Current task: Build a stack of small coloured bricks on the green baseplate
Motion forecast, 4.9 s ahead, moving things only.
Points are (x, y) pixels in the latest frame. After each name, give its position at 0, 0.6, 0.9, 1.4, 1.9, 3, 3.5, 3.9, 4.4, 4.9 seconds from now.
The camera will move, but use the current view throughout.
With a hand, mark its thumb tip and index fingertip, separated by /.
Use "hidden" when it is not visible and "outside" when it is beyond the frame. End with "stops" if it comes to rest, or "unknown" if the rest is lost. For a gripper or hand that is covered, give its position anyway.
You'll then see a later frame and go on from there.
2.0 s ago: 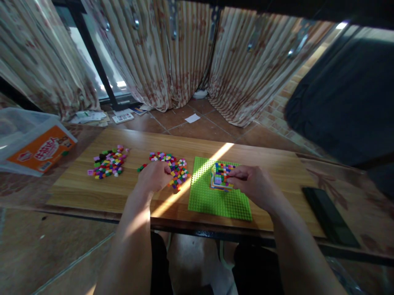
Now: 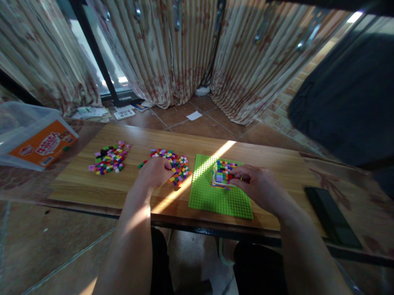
magenta brick: hidden hidden hidden hidden hidden hidden (167, 177) (167, 180) (184, 166) (253, 158)
right hand: (231, 179)/(229, 180) (235, 176)/(234, 180) (235, 176)/(236, 179) (231, 173)/(237, 170) (230, 173)/(235, 171) (176, 182)/(173, 182) (166, 180)/(167, 178) (166, 178)/(165, 180) (188, 167)/(184, 164) (254, 160)/(250, 158)

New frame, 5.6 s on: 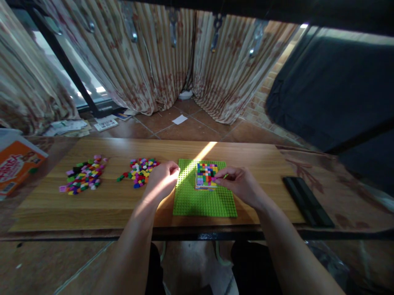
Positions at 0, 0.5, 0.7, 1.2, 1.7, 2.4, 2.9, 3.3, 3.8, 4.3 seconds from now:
yellow brick: hidden hidden hidden hidden hidden hidden (158, 186) (163, 176) (196, 167) (217, 175)
left hand: (178, 170)/(179, 174) (177, 173)/(178, 177) (178, 173)/(178, 177) (168, 167)/(170, 170) (140, 156)/(145, 160) (122, 159)/(127, 162) (128, 163)/(133, 165) (156, 169)/(160, 172) (167, 171)/(168, 176) (175, 172)/(177, 174)
right hand: (215, 181)/(215, 181) (214, 179)/(216, 179) (214, 179)/(216, 180) (229, 165)/(231, 165) (175, 195)/(171, 199) (158, 195)/(153, 191) (158, 187)/(155, 187) (163, 176)/(164, 173) (197, 168)/(194, 162) (218, 178)/(218, 177)

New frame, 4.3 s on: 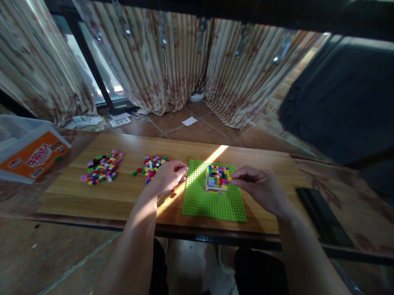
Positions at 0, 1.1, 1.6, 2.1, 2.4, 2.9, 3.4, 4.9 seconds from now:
yellow brick: (230, 178) (224, 183) stops
left hand: (187, 171)/(188, 174) (186, 170)/(188, 174) (183, 168)/(184, 170) (152, 151)/(154, 153) (140, 150)/(141, 151) (134, 152)/(136, 154) (147, 155)/(148, 159) (179, 174)/(180, 171)
right hand: (231, 181)/(231, 181) (225, 182)/(224, 189) (248, 163)/(248, 164) (189, 192)/(184, 196) (176, 191)/(174, 193) (171, 185)/(172, 184) (171, 183)/(170, 183) (183, 187)/(179, 186)

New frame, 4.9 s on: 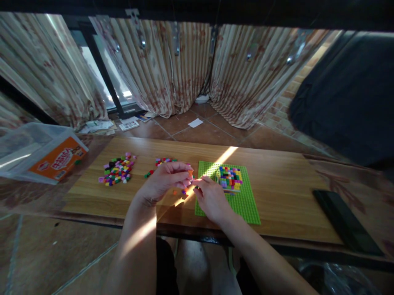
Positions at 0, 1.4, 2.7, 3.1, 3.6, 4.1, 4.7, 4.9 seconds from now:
orange brick: (191, 173) (242, 184) (242, 183) (242, 182) (241, 185) (241, 185) hidden hidden
left hand: (192, 175)/(193, 173) (213, 175)/(212, 175) (221, 183)/(221, 182) (221, 181)/(220, 183) (222, 181)/(221, 184) (208, 173)/(209, 174) (176, 180)/(178, 175) (176, 177)/(178, 175)
right hand: (195, 188)/(190, 187) (243, 187)/(241, 188) (241, 188)/(241, 190) (245, 185)/(245, 185) (239, 180)/(246, 195) (244, 176)/(254, 193) (226, 176)/(230, 191) (230, 173)/(233, 188)

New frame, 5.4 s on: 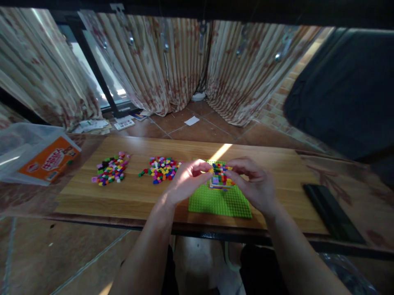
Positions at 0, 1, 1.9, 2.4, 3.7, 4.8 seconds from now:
lime green brick: (213, 170) (218, 173) (224, 180) (221, 182) (224, 176) hidden
left hand: (213, 174)/(212, 171) (220, 172)/(218, 182) (206, 168)/(207, 177) (216, 180)/(211, 186) (220, 177)/(213, 178) (170, 151)/(169, 156)
right hand: (227, 171)/(226, 169) (222, 177)/(213, 174) (227, 180)/(224, 180) (223, 181)/(222, 184) (226, 177)/(225, 181) (235, 160)/(234, 161)

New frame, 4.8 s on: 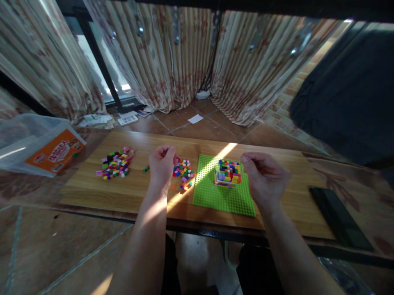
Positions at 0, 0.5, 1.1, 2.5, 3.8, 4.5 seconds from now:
purple brick: hidden hidden hidden hidden (207, 170) (236, 176)
left hand: (176, 147)/(175, 153) (144, 146)/(142, 151) (126, 146)/(127, 151) (156, 169)/(158, 167) (211, 169)/(208, 173) (221, 168)/(218, 162)
right hand: (243, 159)/(242, 160) (189, 186)/(185, 187) (184, 181)/(183, 184) (189, 179)/(187, 180) (208, 172)/(204, 171) (237, 179)/(237, 179)

